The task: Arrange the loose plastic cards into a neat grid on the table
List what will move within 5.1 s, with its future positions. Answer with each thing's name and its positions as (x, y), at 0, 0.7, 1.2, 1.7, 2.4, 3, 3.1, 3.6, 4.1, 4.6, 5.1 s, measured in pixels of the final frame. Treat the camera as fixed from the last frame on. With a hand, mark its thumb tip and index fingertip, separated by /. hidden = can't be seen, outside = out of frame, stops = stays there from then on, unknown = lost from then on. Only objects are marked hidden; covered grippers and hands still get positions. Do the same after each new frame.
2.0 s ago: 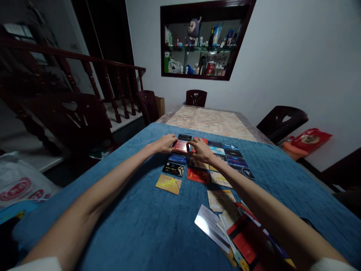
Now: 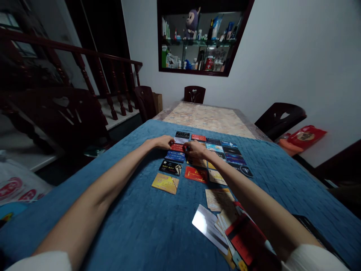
silver-lavender card: (210, 228) (210, 228) (210, 228) (210, 228) (204, 221) (200, 217) (202, 214) (202, 205) (202, 204) stops
left hand: (171, 149)/(173, 147) (173, 145)/(176, 145) (182, 163)/(186, 163) (200, 200)/(203, 201) (199, 235)/(203, 216) (190, 220)/(192, 217) (192, 217)/(192, 218) (190, 198)/(193, 202) (188, 195)/(193, 198) (188, 193)/(193, 195) (188, 192)/(193, 195)
right hand: (186, 151)/(184, 150) (193, 154)/(189, 150) (210, 169)/(208, 171) (220, 202)/(217, 202) (214, 225)/(209, 222) (212, 233)/(206, 223) (213, 226)/(207, 223) (219, 211)/(210, 206) (216, 209)/(206, 198) (212, 210)/(205, 196) (213, 208)/(207, 194)

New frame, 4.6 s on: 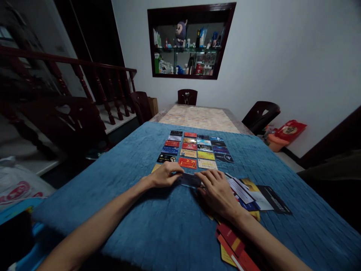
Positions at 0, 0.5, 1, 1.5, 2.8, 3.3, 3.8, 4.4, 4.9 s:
silver-lavender card: (191, 180) (190, 179) (191, 176) (192, 172) (179, 141) (175, 134) (175, 136) stops
left hand: (180, 175)/(184, 176) (180, 174)/(184, 176) (181, 172)/(186, 170) (183, 176)/(189, 166) (171, 147)/(176, 138) (169, 138)/(172, 134) (169, 139)/(172, 138) stops
right hand: (198, 185)/(193, 175) (199, 183)/(194, 174) (203, 180)/(196, 171) (202, 176)/(197, 166) (188, 147)/(183, 138) (183, 139)/(179, 135) (183, 140)/(180, 137) (182, 141)/(180, 140) (181, 140)/(180, 140)

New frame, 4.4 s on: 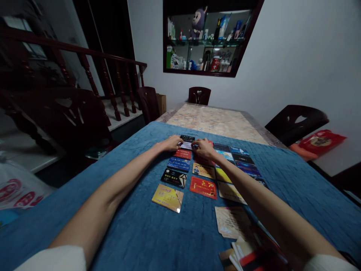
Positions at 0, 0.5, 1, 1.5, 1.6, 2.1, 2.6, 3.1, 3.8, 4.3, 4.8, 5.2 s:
gold card with magnetic stripe: (228, 260) (228, 260) (228, 260) (228, 260) (228, 260) (228, 260) (228, 260) (228, 260) (217, 244) (205, 233) (205, 234) (207, 228)
left hand: (179, 147)/(182, 146) (179, 146)/(182, 146) (179, 145)/(182, 145) (179, 145)/(183, 145) (180, 145)/(183, 147) (191, 157)/(194, 160) (215, 205)/(216, 211) outside/(232, 255) outside/(208, 247) (198, 257)/(197, 239) (198, 256)/(198, 241) (199, 242)/(201, 245)
right hand: (194, 149)/(192, 148) (193, 148)/(191, 148) (193, 149)/(191, 148) (200, 152)/(195, 148) (203, 152)/(198, 150) (223, 165)/(217, 165) (243, 197)/(235, 197) (241, 232)/(232, 226) (232, 244)/(224, 239) (224, 270)/(217, 241) outside/(214, 246) (230, 245)/(216, 237)

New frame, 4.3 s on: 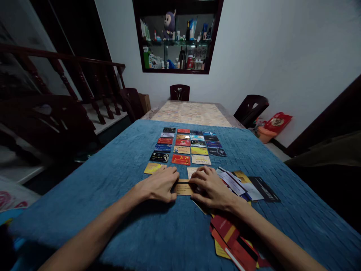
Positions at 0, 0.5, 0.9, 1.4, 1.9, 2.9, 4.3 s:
gold card with magnetic stripe: (183, 187) (183, 188) (184, 184) (186, 177) (187, 176) (187, 172) (185, 175)
left hand: (176, 194)/(175, 186) (176, 194)/(177, 188) (176, 186)/(178, 189) (176, 176)/(178, 181) (176, 178)/(181, 182) (184, 174)/(187, 175) (175, 181)/(182, 175)
right hand: (191, 197)/(188, 185) (189, 197)/(186, 187) (195, 185)/(187, 183) (195, 179)/(190, 180) (196, 176)/(191, 177) (197, 174)/(194, 176) (195, 181)/(187, 171)

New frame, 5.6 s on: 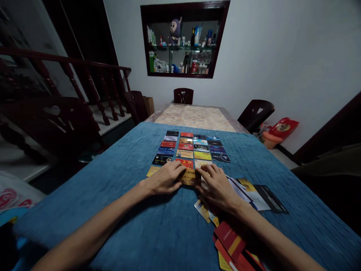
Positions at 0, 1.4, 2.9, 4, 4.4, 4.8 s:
gold card with magnetic stripe: (188, 177) (187, 139) stops
left hand: (180, 184)/(187, 174) (180, 143)/(181, 143) (179, 142)/(181, 144) (181, 144)/(185, 143) (184, 159)/(189, 158) (203, 187)/(204, 186)
right hand: (198, 184)/(194, 171) (192, 144)/(190, 141) (191, 144)/(190, 142) (198, 145)/(196, 145) (204, 155)/(202, 155) (212, 173)/(208, 173)

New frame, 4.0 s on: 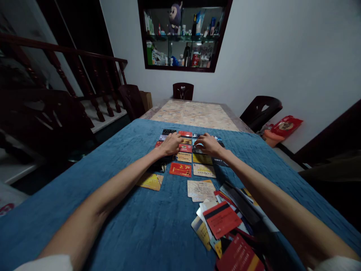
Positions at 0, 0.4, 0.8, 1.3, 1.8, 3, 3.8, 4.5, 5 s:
red card with black stripe: (222, 219) (222, 219) (222, 219) (222, 219) (214, 219) (209, 205) (204, 200) (197, 197) (197, 195)
left hand: (178, 146)/(182, 144) (180, 163)/(186, 162) (202, 201)/(204, 200) (218, 240)/(219, 224) (208, 242)/(209, 223) (196, 207)/(204, 204) (195, 205)/(201, 201) (190, 199)/(195, 201) (185, 196)/(186, 199)
right hand: (197, 146)/(194, 146) (204, 159)/(201, 159) (213, 182)/(208, 181) (221, 207)/(215, 205) (222, 227)/(212, 212) (221, 210)/(220, 214) (215, 203)/(212, 204) (205, 207)/(199, 208) (212, 201)/(205, 200)

